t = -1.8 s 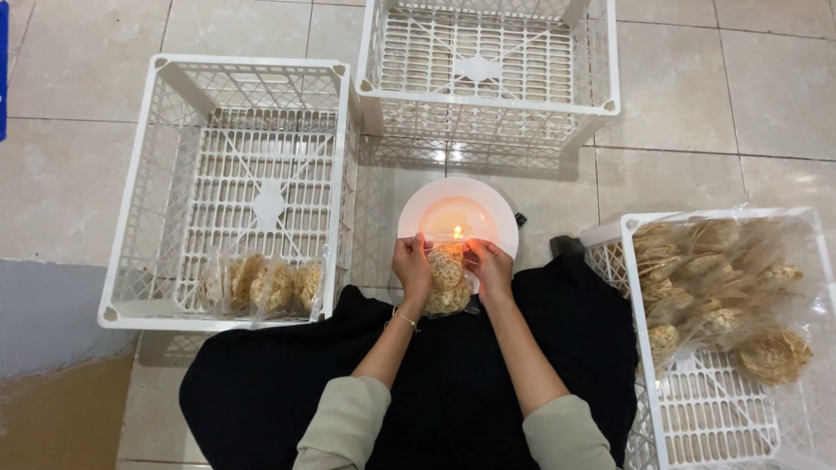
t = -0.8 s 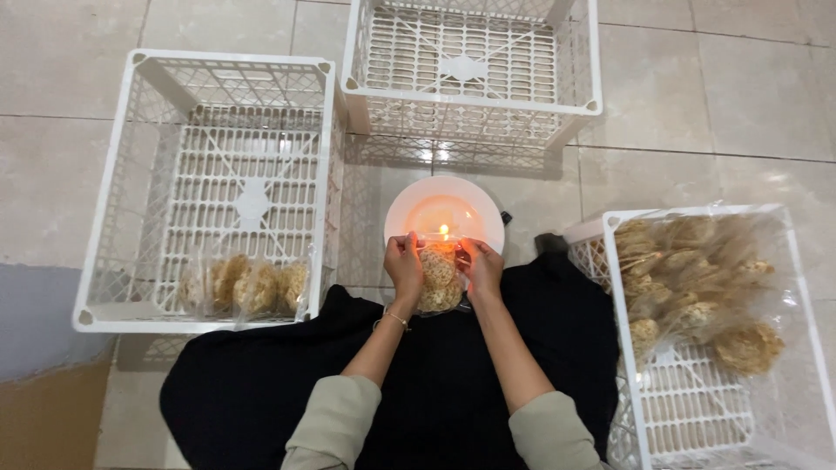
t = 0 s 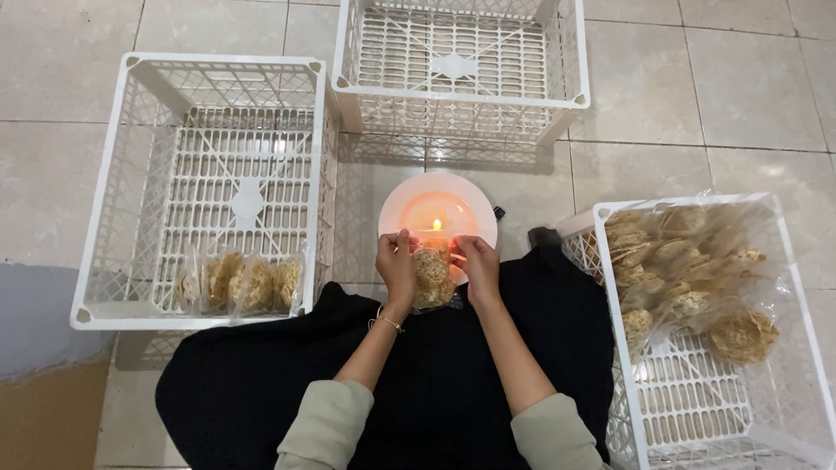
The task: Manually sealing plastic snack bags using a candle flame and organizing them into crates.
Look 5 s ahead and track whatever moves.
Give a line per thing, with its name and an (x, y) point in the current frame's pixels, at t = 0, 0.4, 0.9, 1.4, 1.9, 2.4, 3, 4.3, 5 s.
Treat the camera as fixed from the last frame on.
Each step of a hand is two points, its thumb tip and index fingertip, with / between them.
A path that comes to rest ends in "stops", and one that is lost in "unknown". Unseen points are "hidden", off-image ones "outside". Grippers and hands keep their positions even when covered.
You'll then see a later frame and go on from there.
left hand: (403, 231)/(406, 241) (406, 232)/(407, 241) (415, 239)/(417, 250) (420, 240)/(420, 253) (420, 241)/(418, 252) (420, 238)/(419, 249) (416, 238)/(417, 249) (413, 234)/(415, 245) (407, 227)/(409, 239)
right hand: (457, 238)/(454, 241) (454, 240)/(457, 235) (460, 251)/(467, 228) (457, 260)/(474, 226) (446, 264)/(452, 246) (461, 254)/(458, 237) (461, 254)/(460, 232) (451, 242)/(452, 242) (450, 237)/(447, 241)

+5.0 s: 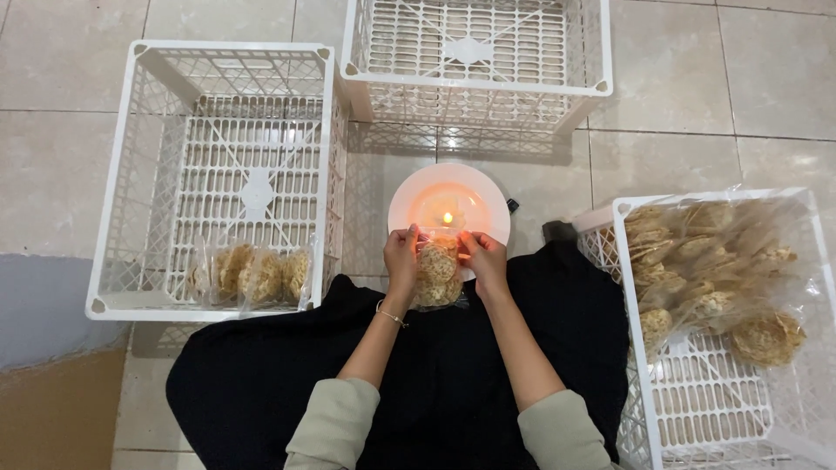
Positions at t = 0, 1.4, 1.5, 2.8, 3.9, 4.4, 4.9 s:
right hand: (461, 234)/(458, 238) (459, 225)/(456, 230) (459, 225)/(455, 230) (458, 226)/(452, 227) (472, 227)/(466, 229) (476, 227)/(468, 231) (479, 229)/(469, 232)

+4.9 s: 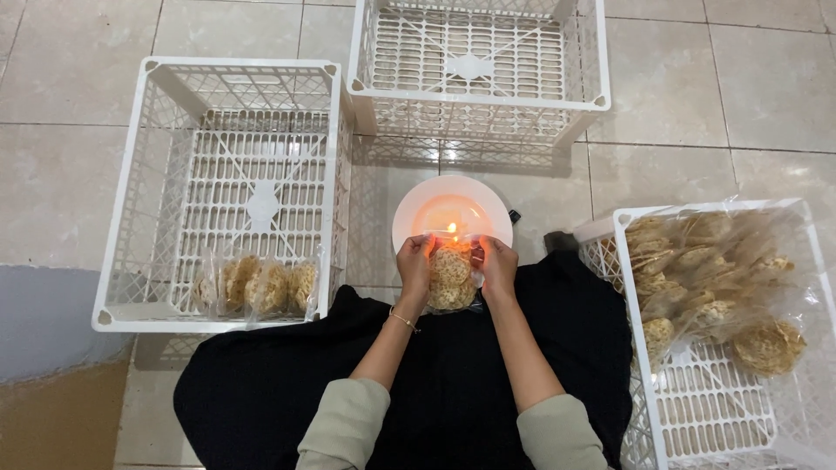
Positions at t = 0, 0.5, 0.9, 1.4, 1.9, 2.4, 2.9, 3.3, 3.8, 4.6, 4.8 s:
clear plastic bag of round crackers: (452, 275) (444, 278) (447, 281) (447, 289) (447, 295) (447, 296) (447, 291) (446, 290) (442, 283) (446, 278) (446, 275)
left hand: (432, 235)/(431, 238) (421, 236)/(421, 239) (431, 237)/(430, 242) (443, 243)/(442, 245) (451, 248)/(450, 249) (453, 250)/(451, 251) (445, 246)/(446, 248) (442, 244)/(442, 246) (429, 238)/(429, 243) stops
right hand: (482, 238)/(472, 241) (474, 238)/(466, 240) (477, 243)/(472, 244) (468, 256)/(472, 254) (472, 265)/(484, 226) (466, 258)/(472, 239) (482, 244)/(481, 237) (480, 242)/(477, 232) (470, 247)/(464, 245) (472, 237)/(466, 240) (468, 238)/(465, 243)

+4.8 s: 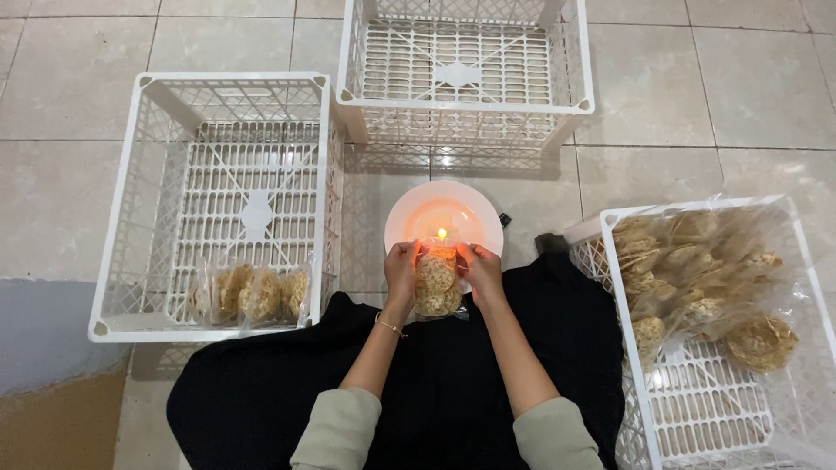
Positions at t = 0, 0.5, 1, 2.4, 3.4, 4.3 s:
right hand: (457, 245)/(454, 249) (459, 243)/(457, 248) (462, 243)/(461, 247) (469, 245)/(467, 250) (477, 246)/(475, 251) (468, 247)/(470, 242)

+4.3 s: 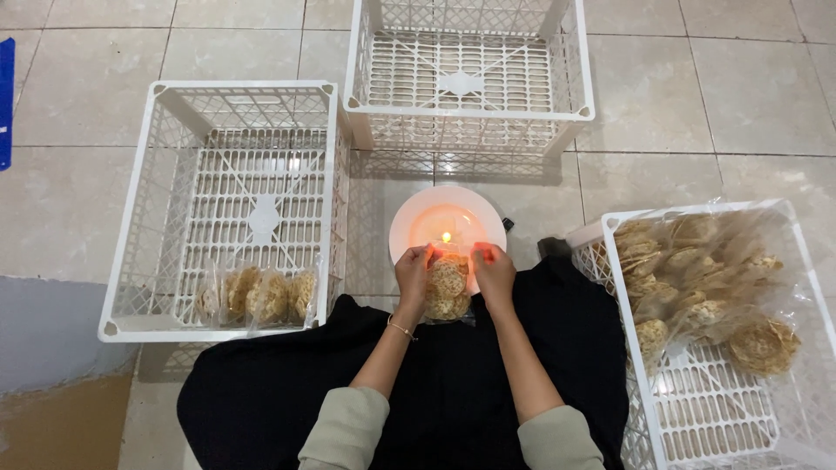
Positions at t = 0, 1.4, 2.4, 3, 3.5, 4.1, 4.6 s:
clear plastic bag of round crackers: (447, 287) (456, 305) (446, 295) (443, 290) (448, 287) stops
left hand: (432, 244)/(433, 251) (459, 262)/(458, 265) (433, 252)/(434, 258) (428, 247)/(429, 254) (433, 247)/(435, 252) stops
right hand: (473, 251)/(475, 247) (468, 262)/(467, 245) (493, 261)/(495, 240) (480, 242)/(487, 245) (469, 249)/(470, 251) stops

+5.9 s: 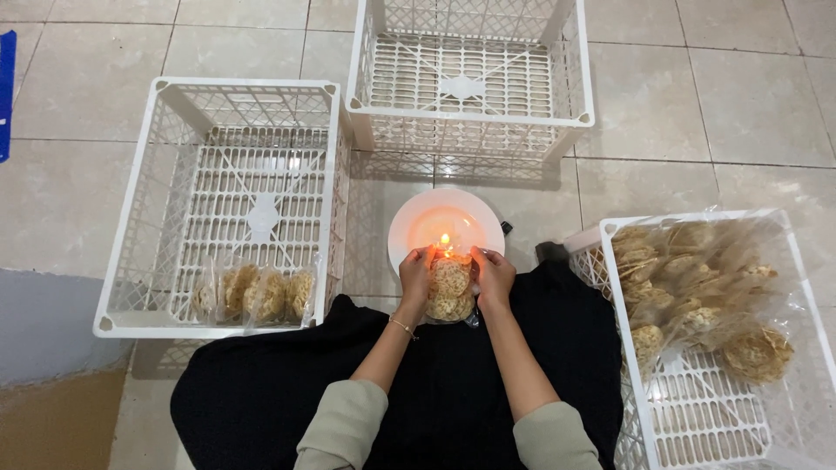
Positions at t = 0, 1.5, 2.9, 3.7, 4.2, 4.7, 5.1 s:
clear plastic bag of round crackers: (451, 289) (457, 290) (456, 289) (449, 287) (450, 296) (453, 306) (454, 310)
left hand: (434, 245)/(438, 252) (442, 249)/(446, 254) (442, 247)/(445, 253) (430, 246)/(432, 251) (438, 250)/(442, 260) (453, 261)/(453, 267) (456, 265)/(456, 272)
right hand: (472, 247)/(474, 252) (480, 250)/(482, 255) (479, 248)/(483, 253) (470, 246)/(473, 249) (472, 250)/(476, 241) (460, 264)/(468, 254) (466, 269)/(473, 238)

